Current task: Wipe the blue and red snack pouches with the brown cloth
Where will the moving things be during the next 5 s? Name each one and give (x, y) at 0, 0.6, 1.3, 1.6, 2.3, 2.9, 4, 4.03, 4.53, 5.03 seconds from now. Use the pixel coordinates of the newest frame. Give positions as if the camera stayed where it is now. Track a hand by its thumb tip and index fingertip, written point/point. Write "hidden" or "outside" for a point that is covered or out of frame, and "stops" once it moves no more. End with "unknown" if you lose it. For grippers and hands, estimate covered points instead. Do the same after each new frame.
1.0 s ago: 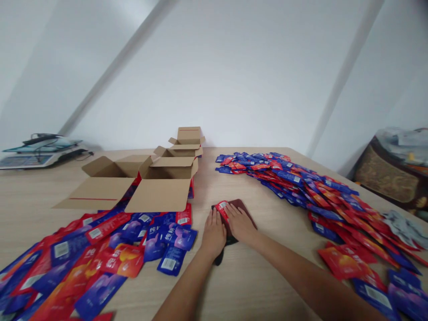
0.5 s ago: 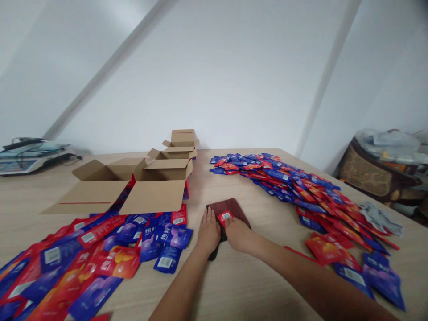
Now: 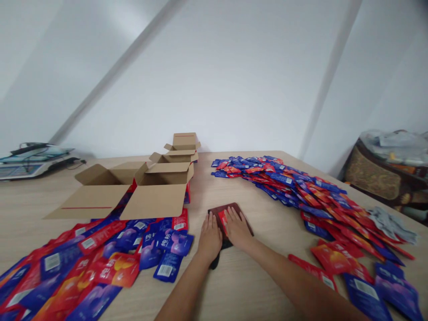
red snack pouch: (226, 221) (238, 211) (231, 211) (241, 216) (167, 228) stops
blue snack pouch: hidden hidden hidden hidden hidden (249, 184) (229, 218) (226, 225) (228, 212) (233, 221)
left hand: (217, 230)/(215, 216) (218, 230)/(215, 217) (218, 229)/(215, 216) (219, 230)/(216, 217) (204, 217)/(208, 212) (224, 227)/(222, 214) (217, 228)/(216, 215) stops
right hand: (226, 221)/(225, 210) (242, 212)/(239, 202) (230, 212)/(227, 204) (240, 210)/(241, 197) (275, 181)/(277, 171) (251, 179)/(249, 180) (237, 208)/(234, 198) (235, 208)/(232, 199) (228, 213)/(225, 204) (232, 209)/(229, 196)

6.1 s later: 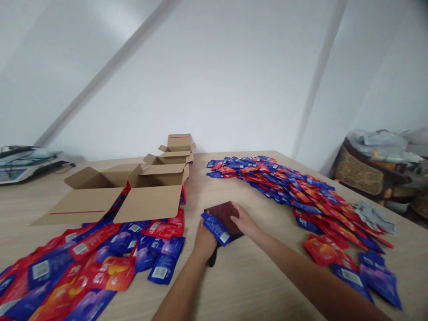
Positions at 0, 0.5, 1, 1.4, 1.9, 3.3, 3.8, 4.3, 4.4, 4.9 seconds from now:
blue snack pouch: (217, 227) (218, 209) (229, 212) (193, 226) hidden hidden hidden hidden hidden hidden
red snack pouch: hidden hidden hidden hidden hidden (223, 214) (232, 224) (228, 244) (231, 239) (224, 214)
right hand: (232, 217)/(227, 203) (220, 217)/(217, 209) (229, 219)/(226, 216) (241, 192)/(239, 188) (251, 181)/(250, 177) (229, 230)/(223, 224) (236, 214)/(233, 219) (221, 233)/(222, 220) (220, 226)/(219, 215) (216, 219)/(213, 207)

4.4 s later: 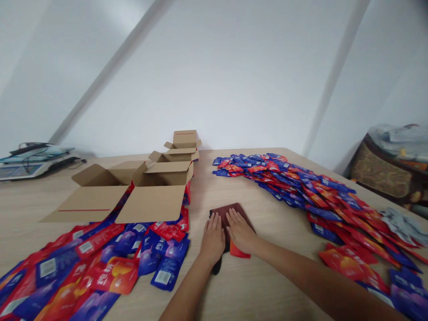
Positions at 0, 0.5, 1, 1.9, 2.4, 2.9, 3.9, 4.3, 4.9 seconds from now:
red snack pouch: (239, 246) (231, 218) (235, 229) (227, 218) (236, 210) (141, 300) stops
red snack pouch: hidden hidden hidden hidden hidden hidden (227, 213) (231, 222) (238, 240)
right hand: (227, 230)/(226, 217) (222, 221)/(220, 209) (233, 224)/(236, 210) (227, 212)/(226, 202) (235, 205)/(233, 194) (251, 187)/(250, 180) (232, 230)/(224, 219) (232, 240)/(227, 227) (245, 230)/(253, 244)

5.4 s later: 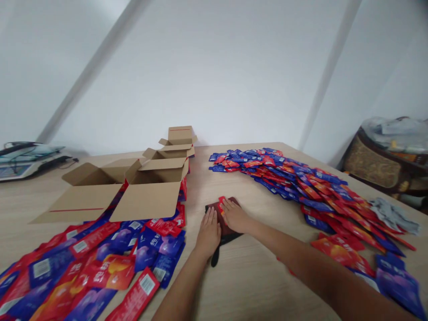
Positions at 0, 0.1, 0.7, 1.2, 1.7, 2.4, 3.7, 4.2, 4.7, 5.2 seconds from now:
red snack pouch: (224, 208) (223, 205) (238, 221) (222, 203) (231, 220) (226, 208) (243, 207) (181, 243) (159, 246) (159, 246)
left hand: (218, 224)/(218, 211) (218, 224)/(217, 211) (217, 223)/(217, 211) (217, 224)/(218, 211) (216, 224)/(217, 211) (216, 224)/(217, 211) (217, 224)/(217, 212) (217, 225)/(218, 212) (206, 212)/(210, 208) (224, 225)/(218, 211)
right hand: (223, 215)/(220, 206) (222, 211)/(220, 201) (240, 215)/(230, 200) (222, 216)/(220, 203) (236, 237)/(224, 215) (226, 215)/(224, 204) (242, 201)/(239, 193) (225, 196)/(221, 187) (257, 176)/(256, 178) (241, 195)/(239, 201)

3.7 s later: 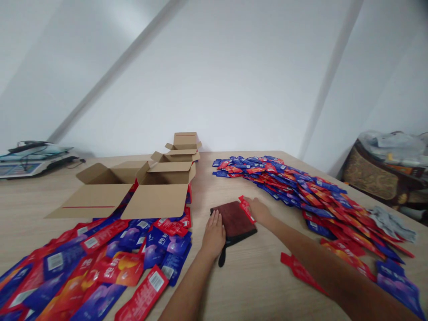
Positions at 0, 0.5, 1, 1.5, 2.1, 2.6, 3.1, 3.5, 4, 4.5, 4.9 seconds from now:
red snack pouch: (247, 210) (189, 238) (168, 240) stops
red snack pouch: hidden hidden hidden (235, 203) (232, 210) (250, 211) (233, 220) (228, 205) (235, 223) (227, 217) (226, 210)
left hand: (222, 226)/(221, 214) (221, 227)/(222, 214) (212, 213)/(215, 209) (228, 226)/(222, 213) (222, 228)/(222, 214) stops
right hand: (246, 205)/(243, 197) (229, 199)/(225, 191) (259, 182)/(258, 183) (245, 199)/(243, 205) (227, 216)/(224, 206) (253, 217)/(249, 207) (241, 204)/(238, 195) (226, 213)/(222, 205) (244, 242)/(230, 221) (229, 227)/(225, 212) (224, 219)/(223, 207)

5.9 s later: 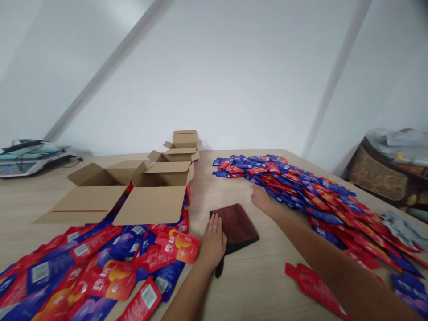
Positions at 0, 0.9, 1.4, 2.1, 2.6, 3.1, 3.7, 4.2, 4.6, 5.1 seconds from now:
red snack pouch: (179, 245) (176, 254) stops
blue snack pouch: hidden (259, 186) (223, 216) (239, 218) (227, 214) (234, 226) (234, 216) (232, 223) (235, 222) (241, 216)
right hand: (253, 195)/(250, 188) (263, 182)/(261, 186) (227, 223)/(225, 211) (242, 216)/(240, 217) (228, 219)/(225, 209) (237, 247)/(229, 226) (229, 226)/(229, 213) (231, 240)/(223, 222) (235, 214)/(231, 200) (241, 217)/(240, 206)

